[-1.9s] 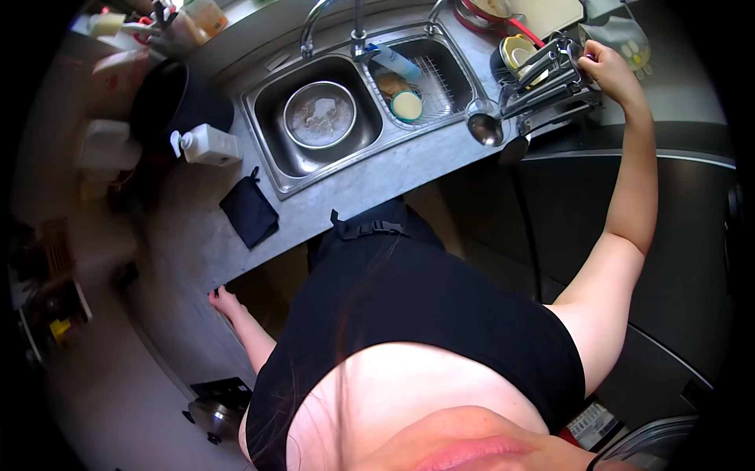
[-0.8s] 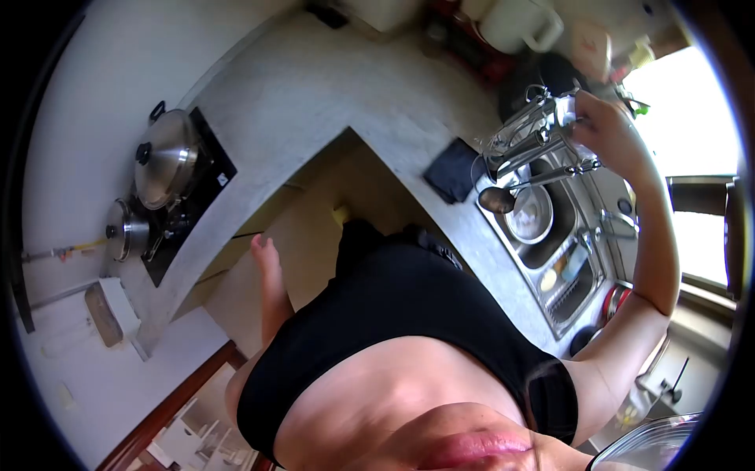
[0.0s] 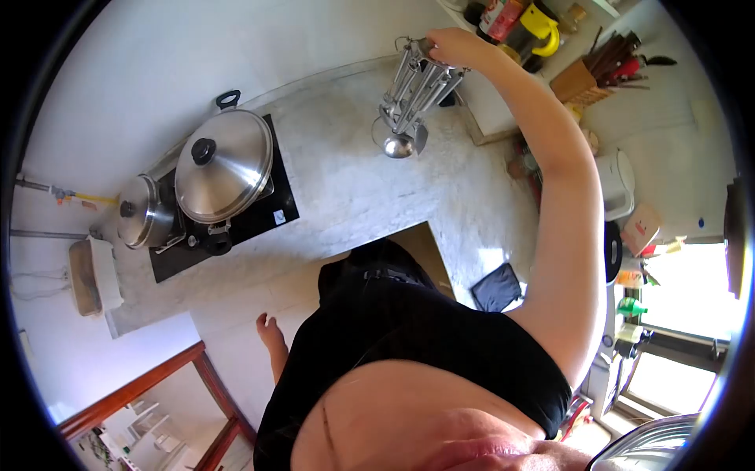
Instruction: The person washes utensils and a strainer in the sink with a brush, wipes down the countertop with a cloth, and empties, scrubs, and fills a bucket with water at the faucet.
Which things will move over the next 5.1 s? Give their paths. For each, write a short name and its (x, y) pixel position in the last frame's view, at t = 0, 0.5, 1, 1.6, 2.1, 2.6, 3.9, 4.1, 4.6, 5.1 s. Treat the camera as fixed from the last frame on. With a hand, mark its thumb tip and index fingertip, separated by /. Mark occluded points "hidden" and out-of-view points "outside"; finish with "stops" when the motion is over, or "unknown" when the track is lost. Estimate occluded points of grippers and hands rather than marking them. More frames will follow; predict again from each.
metal utensil stand with hanging ladles: (416, 94) (404, 55) (407, 45) stops
left hand: (272, 319)/(265, 313) (290, 352)/(286, 352) (294, 348)/(289, 350) (283, 323)/(275, 323) (283, 317)/(274, 315) (288, 327)/(280, 328) (275, 281)/(266, 272) (275, 273)/(267, 262) (334, 182)/(335, 158) unknown
right hand: (435, 52)/(434, 45) (413, 13)/(406, 11) (420, 4)/(418, 4) outside unknown

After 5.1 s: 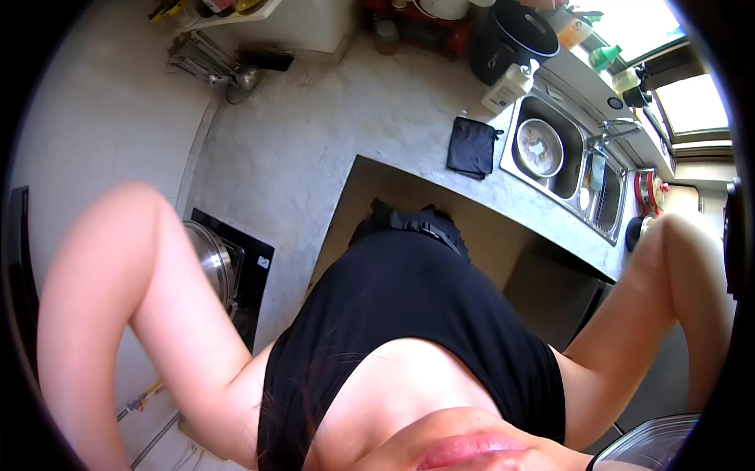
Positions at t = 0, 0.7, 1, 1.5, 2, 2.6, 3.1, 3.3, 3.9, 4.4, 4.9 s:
pale blue bottle with blue cap: (597, 172) (597, 172) (597, 172) (597, 172) (597, 172) (597, 172) (597, 172) (597, 172) (597, 172) (600, 163) (623, 178)

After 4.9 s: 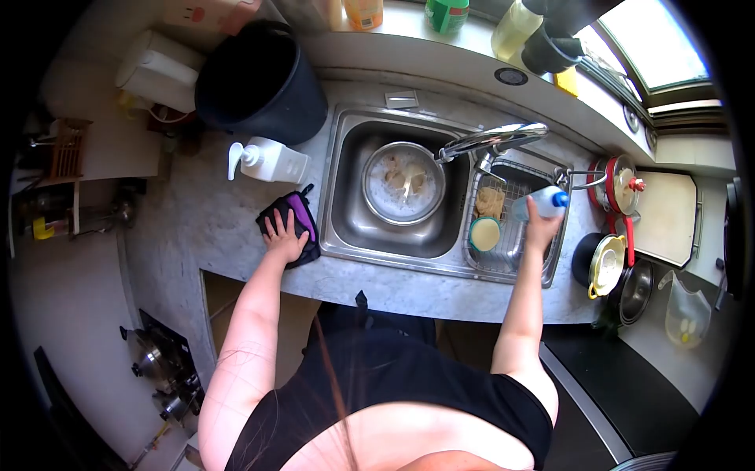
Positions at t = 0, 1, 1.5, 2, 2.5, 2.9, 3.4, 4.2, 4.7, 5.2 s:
black and purple cloth: (290, 228) (274, 234) (309, 258) stops
pale blue bottle with blue cap: (541, 204) (487, 1) (489, 19) stops
white pump bottle: (271, 161) (271, 161) (268, 157) (314, 116) outside outside outside (403, 6) stops
small flat gray plastic scraper: (401, 100) (401, 100) (401, 100) (401, 100) (401, 100) (401, 100) (401, 100) (403, 100) (405, 96) (289, 0)
left hand: (307, 235)/(289, 210) (304, 234)/(288, 210) (281, 176)/(234, 161) (311, 137)/(267, 102) outside outside (423, 30)/(375, 10) (397, 108)/(384, 86) (396, 101)/(389, 89) (264, 12)/(263, 8)
right hand: (530, 198)/(553, 195) (462, 0)/outside (404, 260)/(444, 225) (442, 325)/(477, 307) (468, 341)/(494, 328) (484, 329)/(504, 318) (482, 316)/(496, 304) (466, 310)/(478, 298) (455, 313)/(468, 300) (449, 301)/(463, 286)

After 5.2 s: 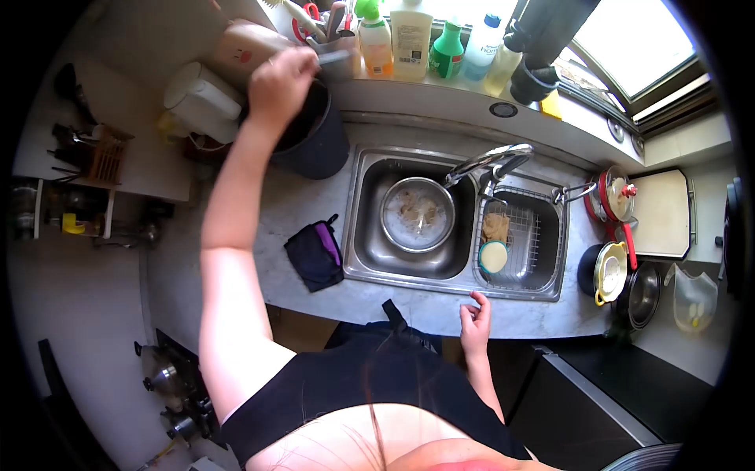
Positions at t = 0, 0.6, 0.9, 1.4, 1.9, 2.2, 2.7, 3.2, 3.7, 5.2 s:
small flat gray plastic scraper: (333, 57) (418, 164) (428, 178) (447, 194) (435, 194) (435, 187) (439, 191) (367, 92) (320, 21) hidden
left hand: (314, 64)/(313, 60) (402, 161)/(397, 155) (414, 180)/(408, 175) (439, 195)/(433, 187) (417, 198)/(422, 179) (426, 184)/(426, 184) (446, 191)/(438, 187) (362, 85)/(355, 81) (332, 15)/(311, 16) (344, 11)/(339, 8)
right hand: (462, 308)/(474, 293) (503, 220)/(519, 204) (489, 193)/(494, 184) (468, 193)/(466, 186) (452, 178)/(441, 170) (449, 173)/(439, 164) (449, 182)/(443, 178) (471, 223)/(474, 216) (468, 243)/(472, 235) (464, 263)/(468, 255)

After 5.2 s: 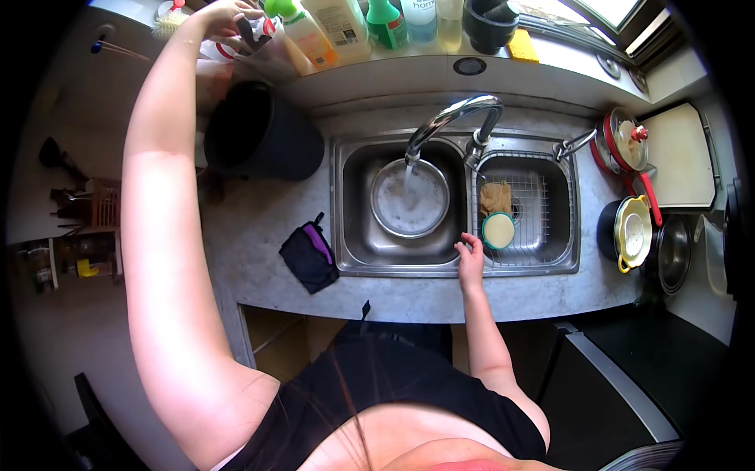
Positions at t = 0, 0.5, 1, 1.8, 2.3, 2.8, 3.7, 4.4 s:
red scrub brush: hidden (256, 26) (127, 54) (425, 202) (433, 214) (436, 199) (441, 195) (444, 202)
white plastic peeler: hidden hidden hidden hidden hidden (411, 169) (415, 149) (410, 171)
left hand: (254, 19)/(253, 17) (259, 9)/(250, 18) (132, 42)/(140, 35) (364, 206)/(360, 198) (402, 219)/(401, 213) (411, 168)/(411, 176) (421, 150)/(422, 165) (415, 179)/(411, 174)
right hand: (458, 244)/(463, 234) (459, 253)/(465, 243) (449, 241)/(455, 227) (427, 222)/(424, 218) (431, 234)/(430, 229) (432, 222)/(432, 217) (436, 220)/(436, 213) (439, 227)/(439, 220)

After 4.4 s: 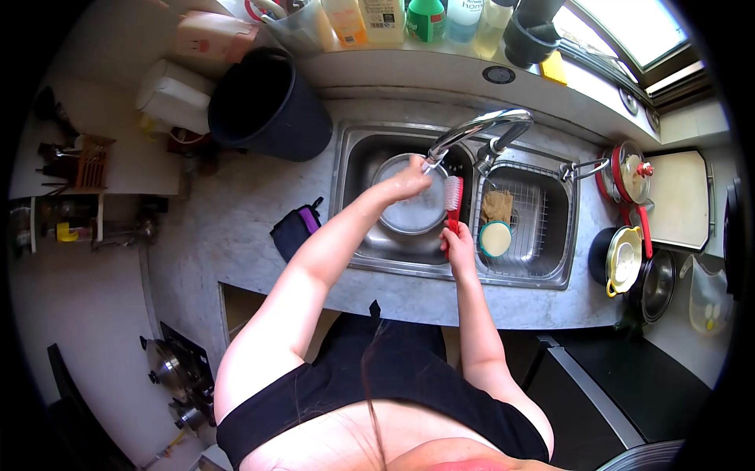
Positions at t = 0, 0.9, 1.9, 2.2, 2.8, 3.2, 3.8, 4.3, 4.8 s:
red scrub brush: (453, 205) (468, 216) (431, 190) (423, 177) (524, 169) (528, 164) (505, 167) (501, 168) (483, 195)
white plastic peeler: (425, 168) (270, 15) hidden hidden hidden hidden hidden hidden hidden
left hand: (430, 178)/(425, 172) outside (313, 91)/(294, 64) (362, 224)/(359, 201) (324, 220)/(303, 208) stops
right hand: (445, 229)/(445, 222) (459, 239)/(460, 233) (434, 205)/(427, 197) (428, 192)/(421, 182) (518, 185)/(523, 177) (516, 175)/(522, 168) (499, 177)/(503, 170) (493, 181)/(495, 175) (481, 209)/(483, 203)

